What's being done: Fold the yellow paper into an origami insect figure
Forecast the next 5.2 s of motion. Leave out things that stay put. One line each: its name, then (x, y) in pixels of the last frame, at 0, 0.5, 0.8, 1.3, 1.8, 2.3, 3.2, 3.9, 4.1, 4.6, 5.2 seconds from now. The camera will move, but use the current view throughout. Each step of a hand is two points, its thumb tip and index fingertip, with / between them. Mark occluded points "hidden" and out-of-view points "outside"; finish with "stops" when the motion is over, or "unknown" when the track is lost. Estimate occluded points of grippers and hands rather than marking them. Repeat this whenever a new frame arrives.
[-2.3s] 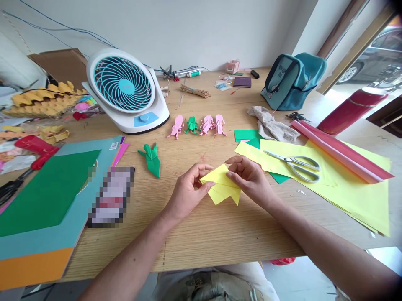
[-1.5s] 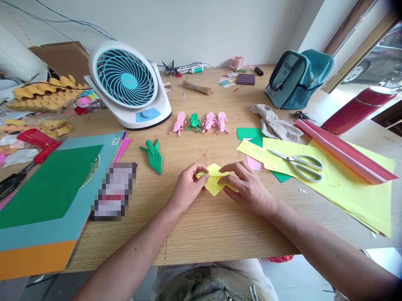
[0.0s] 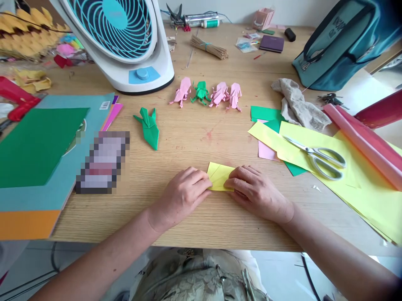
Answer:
left hand: (209, 189)/(212, 189) (203, 188)/(208, 191) (206, 188)/(206, 191) (208, 187)/(206, 190) (213, 174)/(217, 180) (208, 179)/(212, 185) (205, 177)/(212, 184) (198, 191)/(213, 189) (196, 199)/(213, 189) (195, 199)/(210, 188) (197, 198)/(208, 190)
right hand: (231, 188)/(227, 190) (231, 186)/(231, 190) (230, 184)/(234, 187) (231, 182)/(235, 187) (232, 182)/(235, 186) (231, 183)/(235, 186) (230, 179)/(233, 183) stops

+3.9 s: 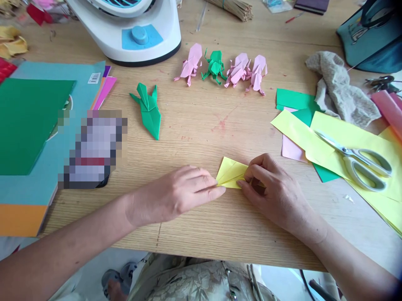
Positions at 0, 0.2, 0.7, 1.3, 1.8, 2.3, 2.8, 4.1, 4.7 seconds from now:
left hand: (207, 195)/(226, 193) (204, 203)/(225, 193) (203, 204)/(222, 191) (206, 204)/(218, 192) (205, 203)/(218, 187) (221, 212)/(235, 191) (218, 214)/(227, 185) (218, 211)/(226, 185) (216, 210)/(227, 185)
right hand: (245, 180)/(248, 186) (244, 180)/(248, 185) (244, 181)/(249, 186) (244, 180)/(248, 183) (247, 178)/(246, 179) (246, 178)/(246, 179) (249, 176)/(247, 179) (257, 208)/(238, 195) (254, 207)/(239, 190)

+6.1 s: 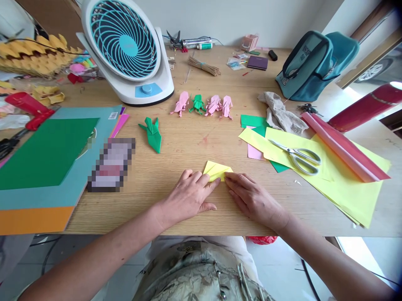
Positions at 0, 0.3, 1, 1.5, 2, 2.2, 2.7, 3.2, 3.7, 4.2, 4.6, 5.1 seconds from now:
folded yellow origami paper: (217, 171) (217, 172) (215, 171) (215, 173) (216, 172) (213, 174) (219, 155) stops
left hand: (217, 210)/(218, 181) (213, 212)/(214, 180) (202, 213)/(204, 180) (208, 221)/(206, 183) (206, 204)/(205, 185) (187, 183)/(194, 182) (222, 169)/(217, 168) (224, 167)/(219, 166) (221, 166)/(215, 169) (223, 168)/(217, 169) (223, 166)/(218, 172) (223, 168)/(216, 174)
right hand: (232, 192)/(222, 182) (232, 192)/(222, 183) (228, 195)/(218, 178) (225, 200)/(218, 181) (226, 176)/(227, 167) (222, 176)/(225, 170) (224, 158)/(227, 156) (217, 163)/(219, 165) (220, 160)/(224, 171) (219, 163)/(218, 169) (224, 154)/(228, 170) (219, 164)/(219, 167)

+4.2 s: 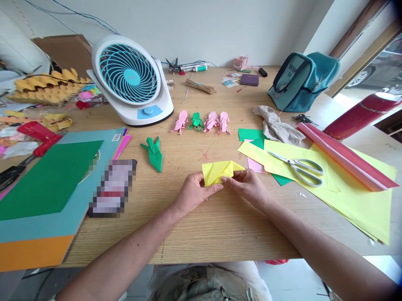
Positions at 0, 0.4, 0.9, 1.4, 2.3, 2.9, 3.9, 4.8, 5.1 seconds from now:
folded yellow origami paper: (220, 171) (221, 169) (222, 171) (221, 167) (221, 180) (220, 180) (219, 186) stops
left hand: (225, 186)/(219, 185) (225, 184)/(220, 189) (225, 186)/(219, 191) (224, 185)/(217, 185) (217, 194)/(217, 191) (214, 175)/(208, 179) (216, 178)/(211, 182) (215, 179)/(215, 179) (214, 178)/(214, 177)
right hand: (220, 182)/(220, 186) (225, 173)/(230, 187) (221, 183)/(222, 185) (219, 181)/(220, 182) (231, 175)/(228, 168) (223, 188)/(227, 184) (220, 185)/(226, 183) (224, 180)/(225, 180) (223, 183)/(223, 179)

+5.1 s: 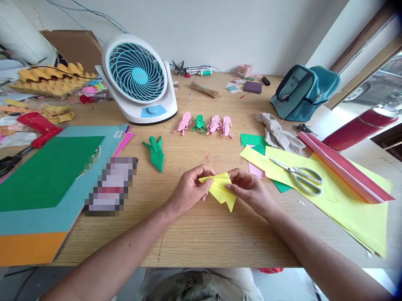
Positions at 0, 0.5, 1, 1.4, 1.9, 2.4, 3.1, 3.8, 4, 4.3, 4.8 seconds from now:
folded yellow origami paper: (222, 189) (223, 191) (224, 190) (226, 191) (228, 192) (230, 195) (226, 197) (227, 192) stops
left hand: (216, 180)/(216, 179) (217, 185)/(226, 179) (218, 185)/(226, 178) (216, 187)/(232, 181) (214, 190)/(234, 184) (223, 205)/(231, 189) (228, 192)/(222, 204) (223, 190)/(218, 200) (224, 188)/(220, 199) (226, 187)/(223, 201) (228, 190)/(223, 202)
right hand: (226, 186)/(225, 182) (226, 183)/(228, 183) (227, 181)/(229, 182) (230, 181)/(230, 183) (230, 179)/(229, 182) (229, 180)/(229, 185) (227, 182)/(228, 186) (222, 187)/(227, 190) (224, 185)/(229, 190) (226, 183)/(234, 189) (226, 182)/(232, 188)

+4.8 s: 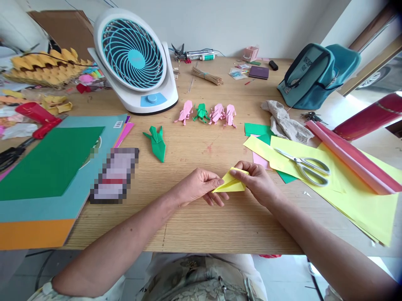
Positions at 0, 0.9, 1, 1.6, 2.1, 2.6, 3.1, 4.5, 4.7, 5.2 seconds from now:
left hand: (231, 180)/(225, 192) (221, 177)/(227, 174) (221, 177)/(227, 173) (224, 176)/(222, 187) (226, 184)/(221, 194) (227, 186)/(220, 195) (225, 179)/(224, 180) (222, 174)/(224, 183) (224, 174)/(223, 184) (219, 176)/(219, 186)
right hand: (229, 172)/(235, 179) (233, 170)/(238, 174) (232, 171)/(238, 175) (230, 175)/(236, 178) (228, 181)/(235, 182) (228, 181)/(235, 183) (234, 169)/(240, 173) (227, 179)/(232, 182) stops

